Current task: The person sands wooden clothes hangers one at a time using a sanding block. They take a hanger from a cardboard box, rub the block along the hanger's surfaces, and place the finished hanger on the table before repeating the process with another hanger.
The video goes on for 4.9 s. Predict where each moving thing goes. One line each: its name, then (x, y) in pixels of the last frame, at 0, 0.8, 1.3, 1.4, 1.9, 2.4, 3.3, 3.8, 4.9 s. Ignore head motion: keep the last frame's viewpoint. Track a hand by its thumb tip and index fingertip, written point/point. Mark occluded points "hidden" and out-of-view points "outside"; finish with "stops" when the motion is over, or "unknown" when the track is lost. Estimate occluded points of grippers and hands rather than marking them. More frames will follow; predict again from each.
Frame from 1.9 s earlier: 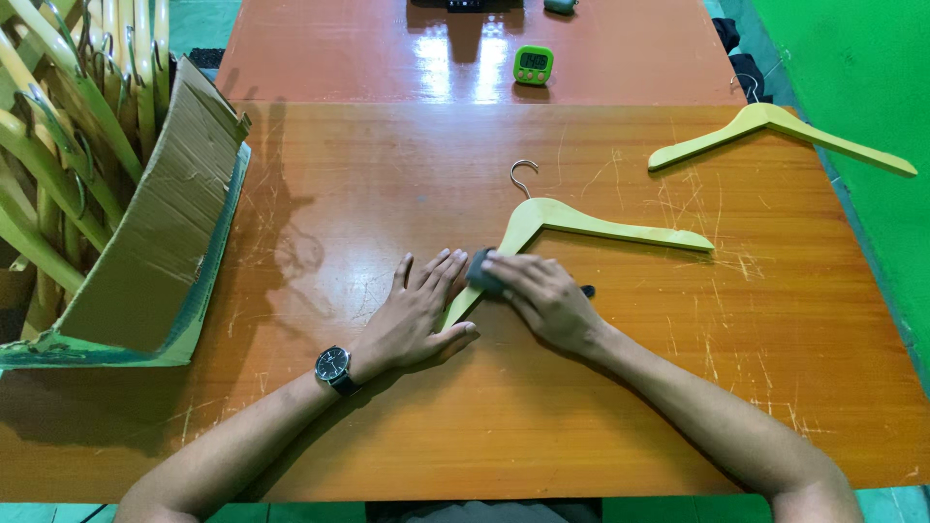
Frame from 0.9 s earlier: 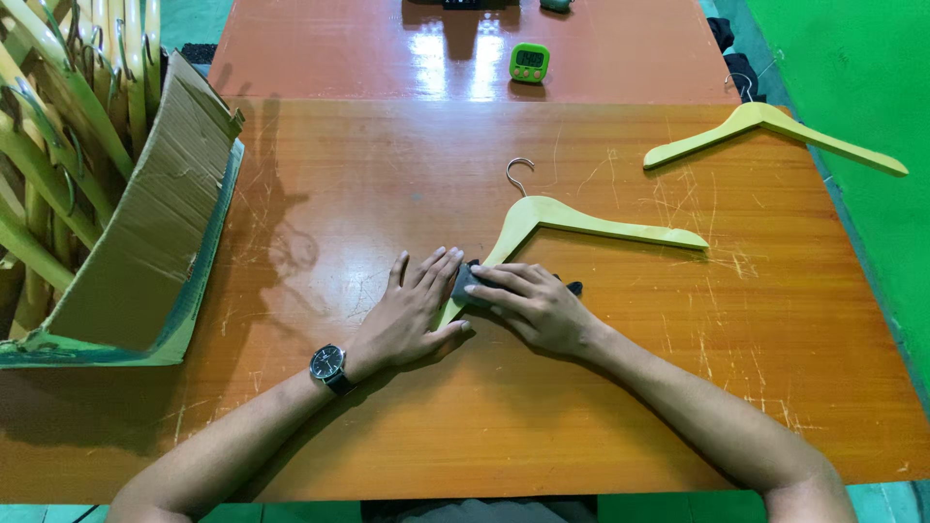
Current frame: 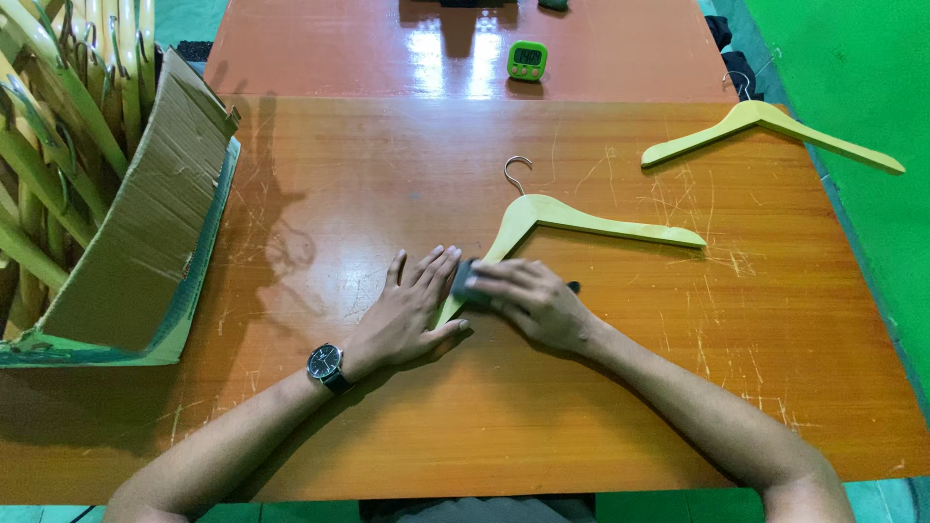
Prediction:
black and green sanding block: (480, 285) (477, 290) (496, 265) (496, 265) (478, 286) (473, 298) (492, 269) (496, 265) (490, 273)
right hand: (491, 307)/(474, 279) (488, 312)/(471, 284) (498, 287)/(484, 258) (497, 291)/(483, 259) (489, 312)/(470, 285) (481, 323)/(466, 295) (492, 292)/(481, 261) stops

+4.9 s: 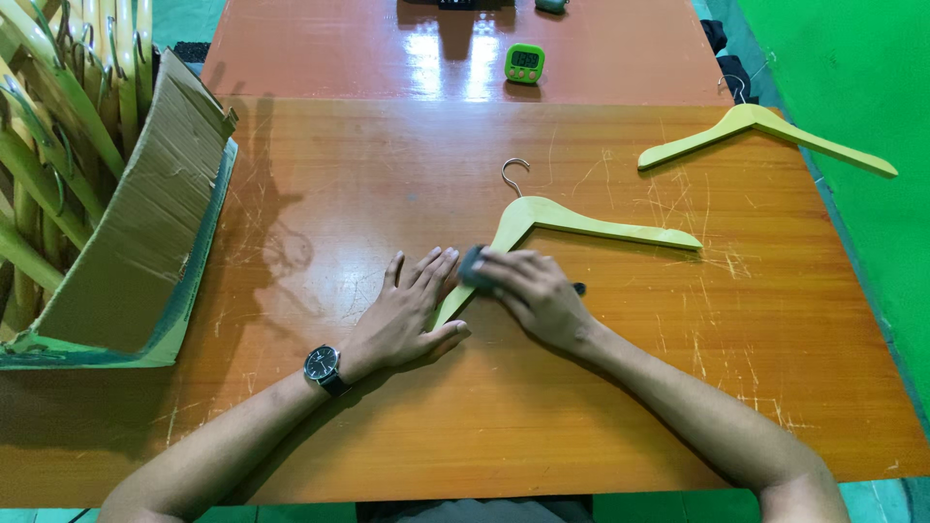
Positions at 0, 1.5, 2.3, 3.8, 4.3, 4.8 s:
wooden clothes hanger: (527, 211) (528, 209) (474, 244) stops
black and green sanding block: (490, 273) (516, 241) (508, 250) (506, 244) (511, 239) (529, 231)
left hand: (466, 327)/(449, 253) (467, 327)/(457, 256) (469, 346)/(480, 283) (464, 329)/(473, 274) stops
right hand: (491, 295)/(478, 265) (520, 261)/(510, 229) (518, 268)/(504, 239) (517, 268)/(501, 236) (521, 254)/(507, 226) (536, 244)/(523, 212)

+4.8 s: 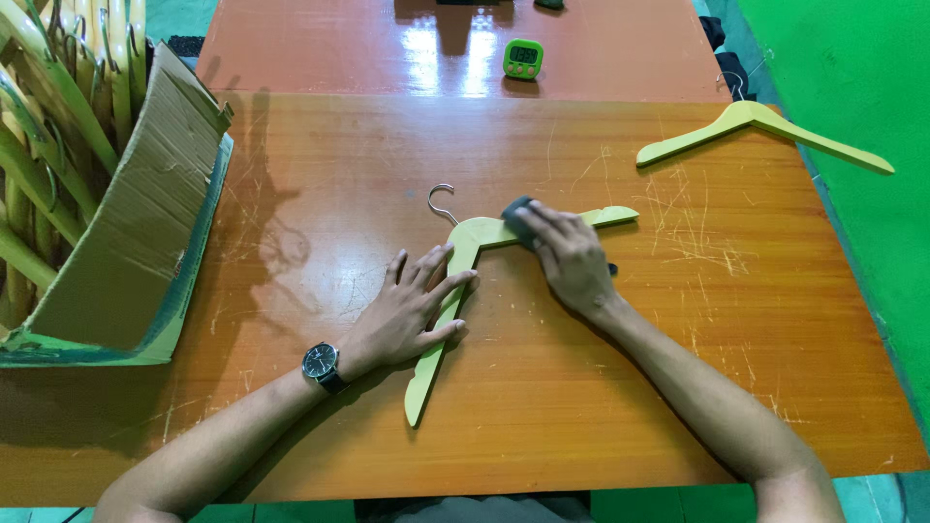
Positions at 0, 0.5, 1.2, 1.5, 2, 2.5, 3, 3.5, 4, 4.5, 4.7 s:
black and green sanding block: (527, 228) (529, 226) (521, 229) (505, 239) (510, 235) (512, 232) (513, 231) (520, 228) (532, 222) (537, 221) (541, 220)
right hand: (535, 241)/(521, 209) (534, 244)/(520, 211) (531, 247)/(516, 213) (518, 261)/(501, 231) (525, 252)/(510, 223) (525, 252)/(511, 218) (525, 252)/(510, 218) (531, 245)/(518, 211) (542, 234)/(535, 202) stops

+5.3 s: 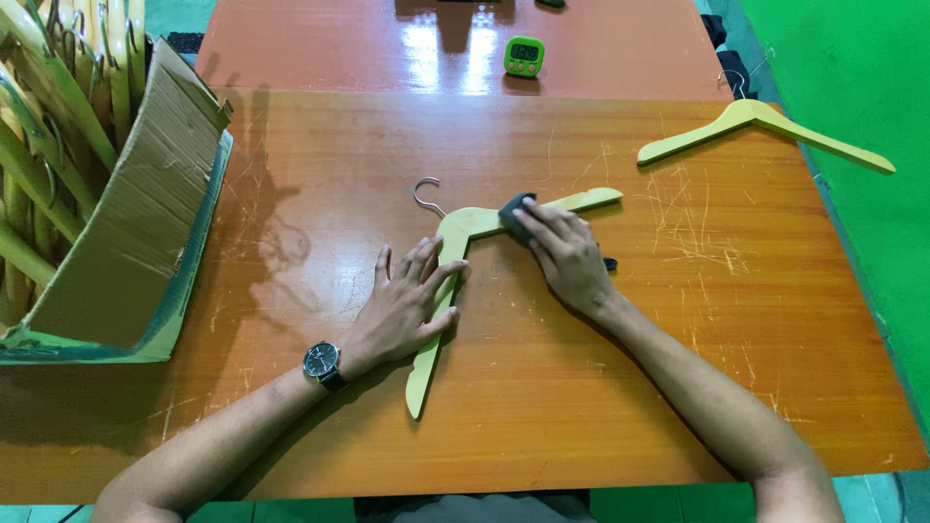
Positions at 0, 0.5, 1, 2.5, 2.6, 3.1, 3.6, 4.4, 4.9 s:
black and green sanding block: (525, 224) (528, 223) (534, 221) (556, 212) (534, 219) (535, 219) (527, 222) (537, 217) (515, 227)
right hand: (535, 243)/(525, 211) (536, 242)/(529, 208) (544, 237)/(538, 201) (556, 230)/(558, 191) (541, 238)/(537, 201) (544, 238)/(524, 209) (541, 241)/(522, 212) (546, 237)/(530, 204) (533, 249)/(514, 221)

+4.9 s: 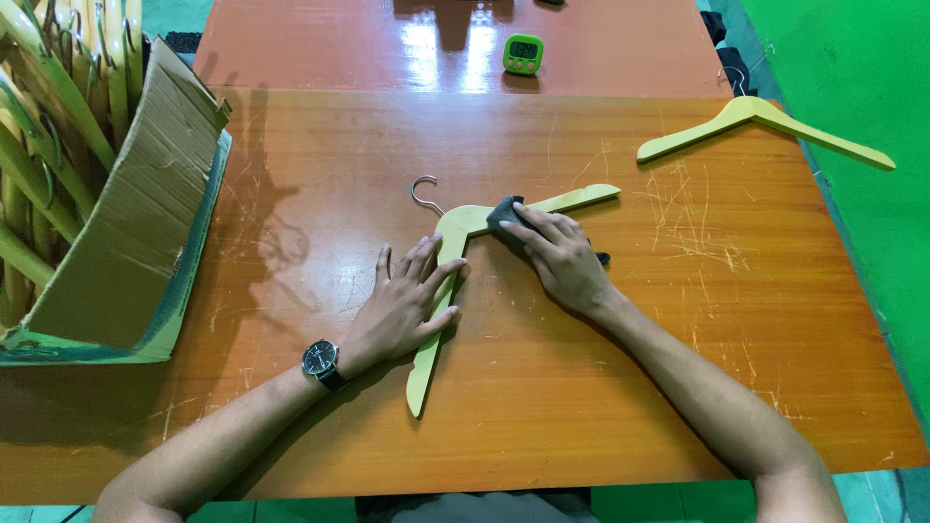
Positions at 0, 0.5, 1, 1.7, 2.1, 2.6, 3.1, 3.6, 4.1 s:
black and green sanding block: (516, 225) (522, 222) (529, 219) (523, 220) (533, 216) (519, 222) (532, 218) stops
right hand: (533, 247)/(514, 219) (536, 243)/(522, 211) (535, 239)/(523, 207) (530, 245)/(518, 212) (540, 239)/(530, 206) (533, 245)/(518, 216) (538, 235)/(530, 203) (540, 234)/(532, 198) (533, 236)/(523, 201)

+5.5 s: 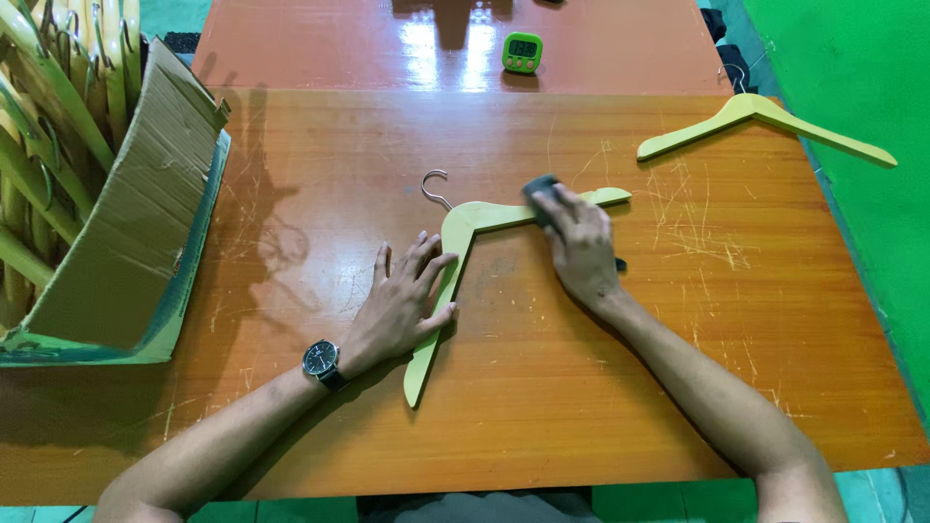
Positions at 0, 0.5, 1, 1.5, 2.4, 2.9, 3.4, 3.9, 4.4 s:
wooden clothes hanger: (465, 218) (466, 217) (464, 215) (465, 208) (513, 160) (670, 113) (744, 81) stops
black and green sanding block: (548, 209) (524, 220) (529, 215) (547, 209) (517, 277) stops
left hand: (454, 308)/(449, 254) (454, 307)/(448, 253) (458, 320)/(446, 254) (432, 297)/(433, 251) (444, 272)/(483, 213) (577, 191)/(601, 144) (676, 135)/(689, 108) (683, 128)/(692, 111) (683, 138)/(694, 103)
right hand: (545, 230)/(541, 193) (536, 239)/(524, 206) (537, 235)/(526, 202) (550, 227)/(552, 185) (551, 225)/(564, 176) (719, 154)/(726, 124) (784, 108)/(787, 88) (786, 115)/(785, 95) (792, 115)/(787, 90)

